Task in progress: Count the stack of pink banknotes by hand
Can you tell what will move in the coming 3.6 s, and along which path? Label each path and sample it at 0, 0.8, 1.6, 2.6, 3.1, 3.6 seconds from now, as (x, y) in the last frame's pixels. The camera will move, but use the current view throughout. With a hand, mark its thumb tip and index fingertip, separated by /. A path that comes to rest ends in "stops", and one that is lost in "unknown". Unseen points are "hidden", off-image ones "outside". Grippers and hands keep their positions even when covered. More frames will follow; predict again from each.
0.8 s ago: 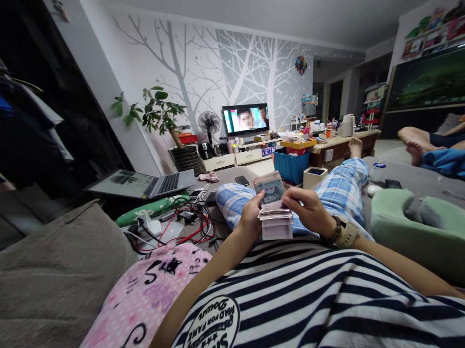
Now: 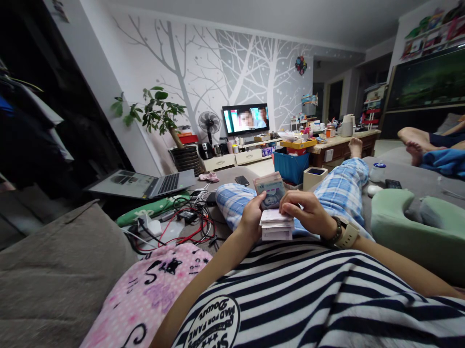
left hand: (270, 189)/(274, 185) (276, 198)/(275, 190) (270, 186)/(278, 184) (271, 186)/(281, 186) unknown
right hand: (281, 205)/(284, 217) (281, 190)/(296, 199) (286, 190)/(293, 202) (287, 197)/(288, 206) (282, 203)/(286, 212) (283, 206)/(287, 214)

